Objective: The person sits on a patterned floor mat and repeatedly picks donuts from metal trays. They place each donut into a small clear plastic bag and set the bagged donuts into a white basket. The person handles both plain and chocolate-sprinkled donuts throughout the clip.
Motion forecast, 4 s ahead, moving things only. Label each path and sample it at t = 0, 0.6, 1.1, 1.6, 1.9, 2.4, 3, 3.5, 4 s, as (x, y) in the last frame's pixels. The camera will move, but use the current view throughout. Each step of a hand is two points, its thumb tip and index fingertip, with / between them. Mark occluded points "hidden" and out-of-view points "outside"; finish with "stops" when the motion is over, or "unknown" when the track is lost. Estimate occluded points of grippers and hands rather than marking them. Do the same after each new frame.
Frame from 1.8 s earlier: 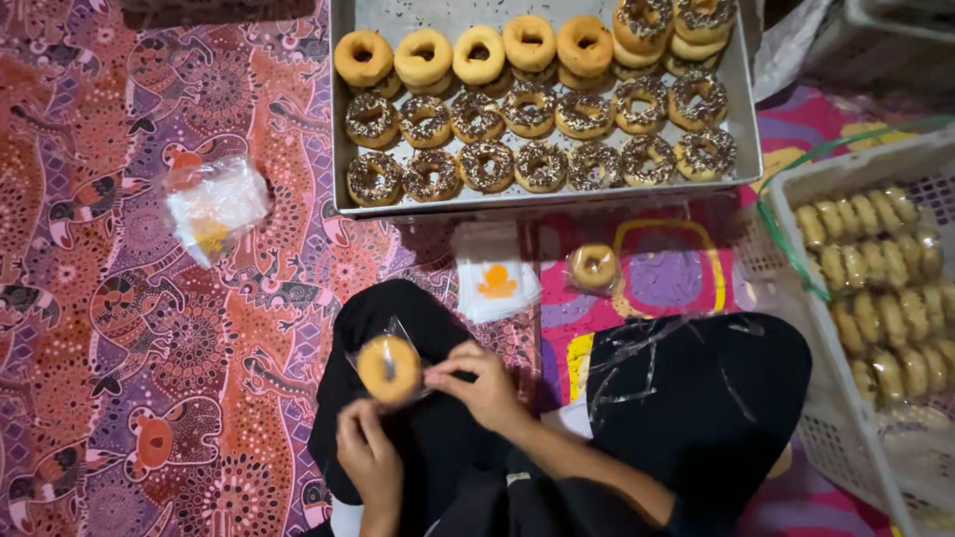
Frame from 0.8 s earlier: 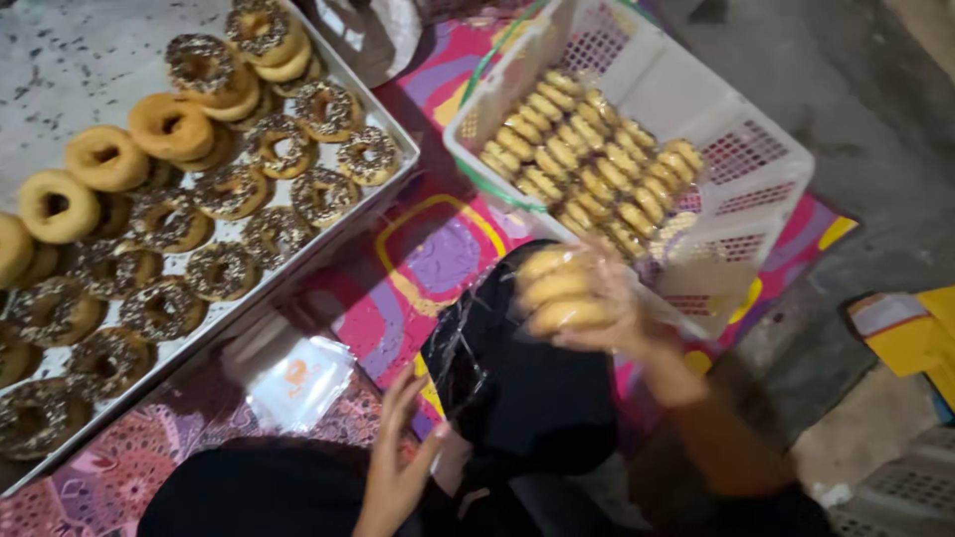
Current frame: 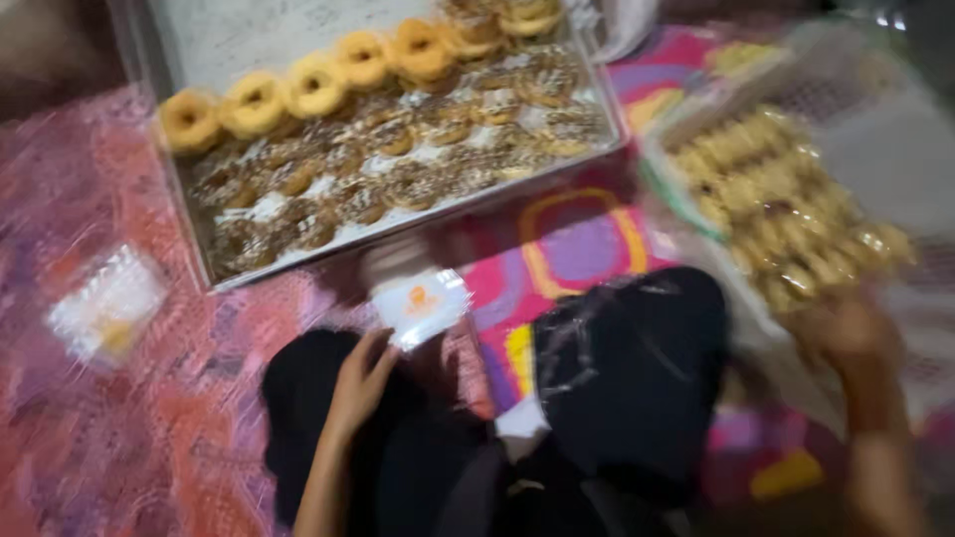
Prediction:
chocolate-sprinkled donut: (527, 6) (527, 6) (527, 6) (538, 236) (489, 281) (495, 317) (440, 367) (396, 408) (440, 359)
clear plastic bag with orange logo: hidden (438, 323) (364, 309) (426, 220) (444, 256) (482, 323) (513, 425) (395, 404) (439, 360)
left hand: (397, 351)/(394, 329) (410, 326)/(385, 296) (307, 291)/(342, 273) (364, 220)/(397, 203) (419, 260)/(426, 229) (457, 321)/(450, 292) (491, 478)/(507, 467) (322, 430)/(337, 426) (407, 416)/(399, 404)
right hand: (828, 296)/(853, 294) (393, 305)/(408, 308) (499, 121)/(519, 58) (522, 261)/(619, 150) (480, 334)/(536, 237) (501, 325)/(488, 316) (568, 347)/(569, 331) (404, 376)/(391, 375) (449, 346)/(456, 325)

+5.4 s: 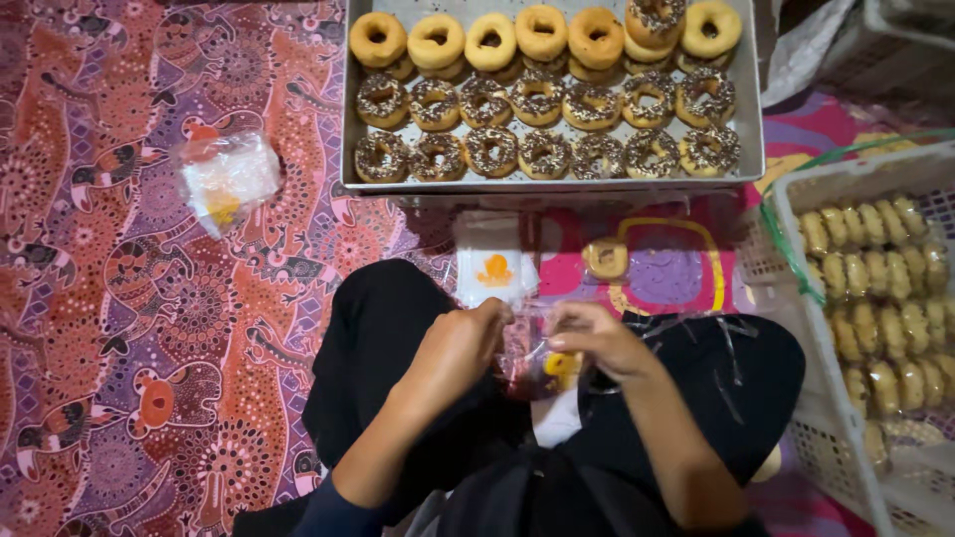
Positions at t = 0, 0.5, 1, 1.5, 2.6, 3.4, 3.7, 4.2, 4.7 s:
chocolate-sprinkled donut: (657, 13) (657, 13) (657, 13) (657, 13) (521, 251) (582, 381) (537, 408) (465, 346) (405, 293)
clear plastic bag with orange logo: (540, 352) (538, 366) (527, 373) (406, 230) (526, 247) (575, 384) (535, 406) (459, 340) (405, 293)
left hand: (502, 325)/(501, 320) (499, 338)/(497, 330) (333, 309)/(308, 275) (382, 207)/(397, 196) (528, 238)/(560, 211) (565, 348)/(585, 354) (532, 364)/(559, 365) (535, 398)/(570, 381) (380, 342)/(381, 338)
right hand: (558, 338)/(550, 327) (528, 338)/(527, 341) (533, 352)/(513, 357) (592, 57)/(623, 30) (603, 266)/(684, 206) (583, 368)/(573, 334) (620, 351)/(616, 336) (596, 414)/(567, 347) (455, 319)/(449, 313)

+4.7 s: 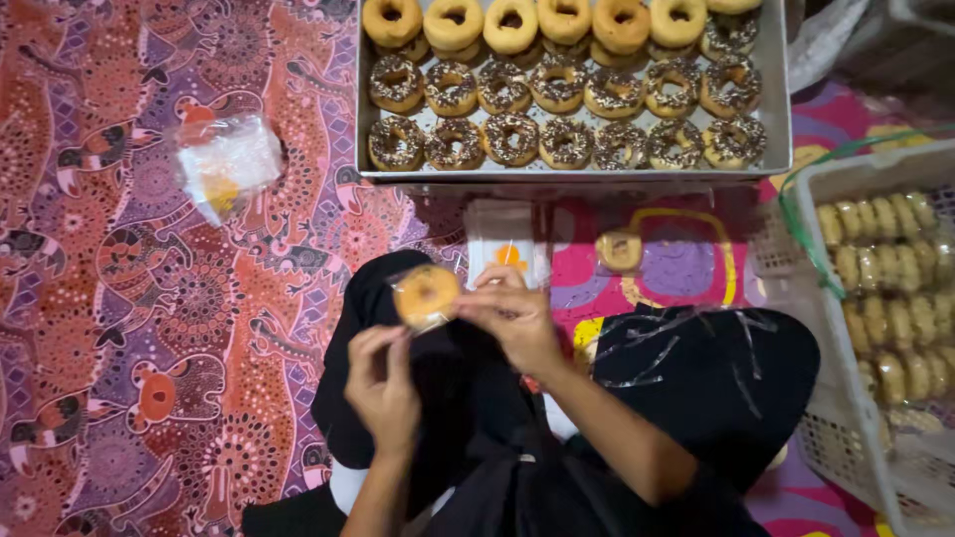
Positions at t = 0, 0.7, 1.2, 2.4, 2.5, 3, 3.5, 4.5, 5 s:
chocolate-sprinkled donut: (427, 295) (617, 245) (623, 247) (623, 247) (623, 247) (623, 247) (623, 247) (623, 247) hidden
golden donut with sprinkled side: (621, 19) (621, 19) (621, 19) (555, 290) (567, 292) (582, 329) (587, 416) (479, 331) (623, 261)
clear plastic bag with orange logo: (427, 295) (614, 245) (623, 248) (623, 248) (623, 248) (623, 248) (623, 248) (623, 248) hidden
clear plastic bag with orange logo: (504, 249) (505, 240) (507, 268) (540, 239) (558, 243) (586, 346) (607, 438) (485, 329) (651, 258)
left hand: (402, 345)/(403, 341) (523, 271)/(514, 237) (496, 279)/(477, 211) (496, 210)/(529, 200) (554, 244)/(544, 217) (564, 303)/(548, 276) (580, 409)/(604, 396) (455, 361)/(453, 349) (589, 281)/(581, 263)
right hand: (477, 322)/(470, 316) (633, 250)/(648, 241) (487, 249)/(483, 249) (590, 279)/(561, 263) (596, 284)/(572, 261) (613, 312)/(607, 295) (714, 309)/(726, 278) (499, 344)/(499, 323) (629, 279)/(635, 247)

